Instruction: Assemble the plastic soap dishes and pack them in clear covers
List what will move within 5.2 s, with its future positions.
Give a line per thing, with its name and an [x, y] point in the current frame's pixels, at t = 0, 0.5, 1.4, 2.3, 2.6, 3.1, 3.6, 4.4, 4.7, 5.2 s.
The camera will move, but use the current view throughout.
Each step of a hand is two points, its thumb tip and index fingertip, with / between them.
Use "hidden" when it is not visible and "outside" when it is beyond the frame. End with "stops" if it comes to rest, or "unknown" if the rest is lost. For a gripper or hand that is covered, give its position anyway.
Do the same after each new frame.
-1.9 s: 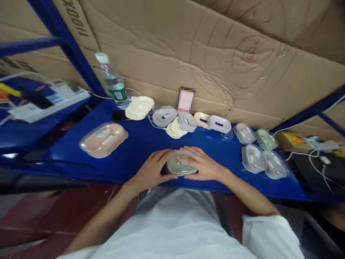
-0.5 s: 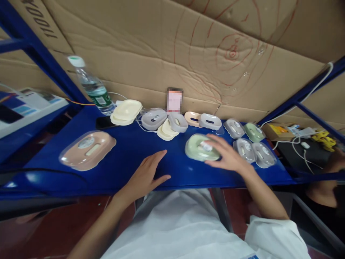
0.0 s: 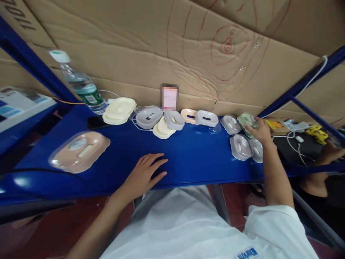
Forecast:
green soap dish in clear cover: [248, 121] [245, 120] [242, 118] stops
peach slotted soap tray: [189, 116] [189, 116] [189, 116] [189, 116] [190, 119] [190, 141] [182, 148] [193, 134] [181, 142] [178, 144]
cream soap dish base: [121, 109] [121, 109] [121, 109] [121, 109] [121, 109] [121, 107] [117, 111] [183, 150] [178, 152] [177, 153]
right hand: [246, 123]/[254, 118] [242, 126]/[252, 116] [200, 132]/[200, 118] [197, 133]/[197, 123] [195, 132]/[195, 123] [189, 145]/[191, 146] [183, 159]/[181, 153] [196, 138]/[193, 134] [182, 154]/[176, 148] [180, 156]/[172, 150]

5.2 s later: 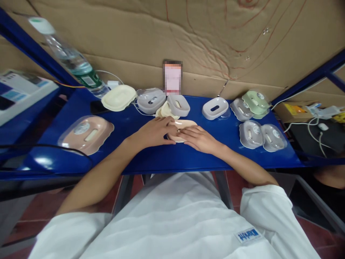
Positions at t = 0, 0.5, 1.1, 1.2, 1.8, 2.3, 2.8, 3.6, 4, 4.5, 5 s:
peach slotted soap tray: [182, 130] [183, 131] [182, 132] [183, 132] [182, 133] [183, 133] [197, 117] [224, 109] stops
clear plastic cover: [225, 114] [221, 112] [218, 111] [219, 111] [183, 130] [183, 130] [197, 115] [225, 107] stops
grey slotted soap tray: [178, 105] [178, 105] [178, 105] [178, 105] [178, 105] [178, 105] [178, 105] [178, 105] [184, 111] [192, 134] [186, 137]
cream soap dish base: [161, 113] [161, 113] [161, 113] [161, 113] [161, 113] [161, 113] [164, 117] [166, 121] [164, 124] [179, 147] [176, 146]
lilac slotted soap tray: [215, 108] [215, 109] [197, 112] [197, 112] [197, 112] [197, 112] [196, 112] [196, 113] [203, 115] [204, 112] [204, 112]
cream soap dish base: [168, 111] [168, 111] [168, 111] [168, 111] [168, 111] [168, 111] [168, 111] [172, 119] [174, 120] [168, 118] [169, 118]
left hand: [173, 141]/[176, 133] [175, 142]/[176, 133] [175, 140]/[176, 131] [175, 140]/[177, 131] [177, 142]/[181, 114] [177, 142]/[182, 121] [172, 124]/[171, 103] [169, 126]/[171, 121] [169, 128]/[170, 124] [177, 151]/[177, 148] [170, 126]/[168, 125]
right hand: [185, 143]/[176, 137] [223, 109]/[226, 100] [212, 116]/[220, 110] [213, 114]/[220, 107] [188, 142]/[181, 133] [188, 147]/[179, 131] [199, 130]/[198, 113] [196, 126]/[193, 115] [198, 126]/[195, 111] [183, 152]/[181, 140] [182, 149]/[179, 140]

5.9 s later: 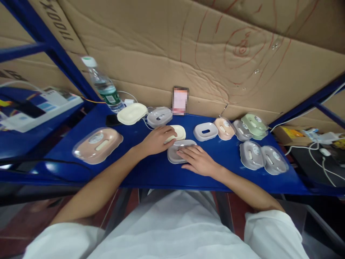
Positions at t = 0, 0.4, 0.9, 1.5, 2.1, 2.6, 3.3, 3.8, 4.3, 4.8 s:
grey slotted soap tray: [182, 151] [180, 151] [184, 149] [183, 151] [183, 149] [186, 147] [192, 147] [232, 121] [233, 125] [233, 125]
clear plastic cover: [160, 115] [163, 114] [162, 117] [182, 148] [183, 146] [186, 144] [193, 144] [233, 120] [233, 123] [233, 123]
lilac slotted soap tray: [206, 131] [206, 131] [206, 131] [206, 131] [206, 131] [206, 131] [206, 131] [206, 131] [205, 131] [199, 135]
cream soap dish base: [175, 133] [173, 134] [173, 134] [173, 134] [173, 134] [173, 134] [173, 134] [173, 134] [173, 132] [184, 142]
left hand: [174, 140]/[176, 138] [163, 120]/[159, 108] [164, 123]/[164, 114] [178, 163]/[186, 147] [176, 158]/[185, 147] [180, 154]/[185, 146] [180, 151]/[186, 141] [180, 149]/[183, 146] [173, 144]/[177, 140] [181, 148]/[186, 137]
right hand: [181, 168]/[176, 154] [186, 160]/[182, 153] [190, 156]/[190, 135] [189, 158]/[185, 141] [189, 157]/[182, 144] [192, 154]/[185, 142] [195, 156]/[192, 139] [230, 123]/[240, 115] [203, 140]/[201, 130] [196, 143]/[190, 136]

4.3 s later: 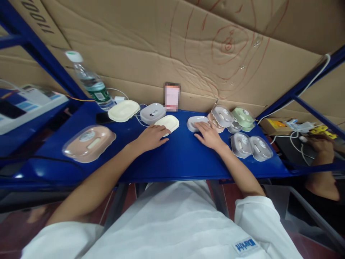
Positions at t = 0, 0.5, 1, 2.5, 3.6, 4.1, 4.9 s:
lilac slotted soap tray: [198, 124] [191, 128] [183, 128] [180, 136] [180, 134] stops
cream soap dish base: [167, 124] [178, 134] [175, 137] [177, 145] hidden hidden hidden
clear plastic cover: [148, 122] [148, 122] [148, 122] [157, 116] [181, 131] stops
lilac slotted soap tray: [153, 113] [153, 113] [153, 113] [142, 107] stops
left hand: [168, 138]/[171, 135] [175, 141]/[180, 131] [173, 139]/[176, 129] [157, 121]/[154, 116] [176, 141]/[178, 137] [176, 143]/[177, 125] [176, 143]/[176, 127]
right hand: [196, 133]/[194, 124] [189, 136]/[183, 129] [188, 137]/[181, 131] [187, 143]/[181, 141] [187, 142]/[183, 130] [187, 143]/[185, 126] [187, 142]/[186, 125]

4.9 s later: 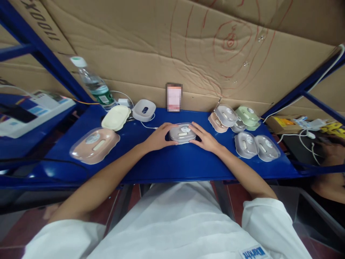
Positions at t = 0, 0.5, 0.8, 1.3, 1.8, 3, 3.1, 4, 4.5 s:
lilac slotted soap tray: [182, 133] [182, 135] [182, 133] [182, 134] [182, 132] [182, 135] [182, 135] [200, 118] [201, 117]
clear plastic cover: [183, 131] [183, 133] [183, 131] [182, 132] [182, 130] [183, 133] [183, 132] [200, 116] [202, 116]
lilac slotted soap tray: [144, 110] [144, 110] [144, 110] [144, 110] [144, 110] [144, 110] [144, 110] [144, 110] [168, 122]
left hand: [179, 144]/[178, 127] [179, 146]/[179, 128] [177, 145]/[178, 126] [178, 142]/[178, 125] [178, 140]/[178, 125] [178, 144]/[178, 129] [178, 143]/[178, 128] [156, 121]/[154, 110] [168, 125]/[168, 123]
right hand: [190, 142]/[188, 126] [190, 143]/[188, 126] [190, 142]/[189, 125] [192, 141]/[190, 124] [189, 141]/[189, 122] [190, 141]/[186, 128] [190, 141]/[186, 127] [193, 135]/[191, 124] [190, 142]/[184, 128]

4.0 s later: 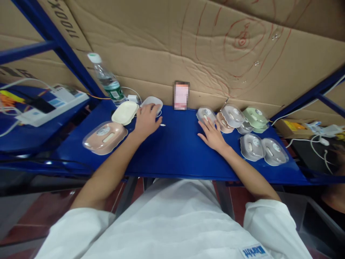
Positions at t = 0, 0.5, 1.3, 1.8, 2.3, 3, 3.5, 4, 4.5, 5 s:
lilac slotted soap tray: [152, 106] [174, 119] [178, 127] [188, 132] [197, 126] [188, 133] [186, 138] [185, 135] stops
cream soap dish base: [125, 113] [125, 113] [133, 115] [148, 124] [160, 122] [184, 144] [185, 147] [184, 143] [183, 143] hidden
clear plastic cover: hidden hidden [152, 108] [171, 119] [169, 119] [169, 119] [169, 119] [169, 119] [170, 119] [188, 130]
left hand: [162, 118]/[161, 107] [174, 122]/[174, 121] [154, 112]/[155, 105] [168, 125]/[173, 119] [164, 130]/[158, 109] [177, 144]/[183, 128] [178, 147]/[181, 141] [180, 141]/[182, 136] [169, 127]/[168, 114] [183, 135]/[184, 124]
right hand: [198, 134]/[197, 123] [195, 140]/[190, 126] [195, 141]/[188, 132] [195, 140]/[193, 135] [201, 132]/[200, 130] [194, 140]/[192, 136] [189, 153]/[184, 141] [191, 146]/[185, 140] [192, 145]/[185, 140] [194, 145]/[194, 123]

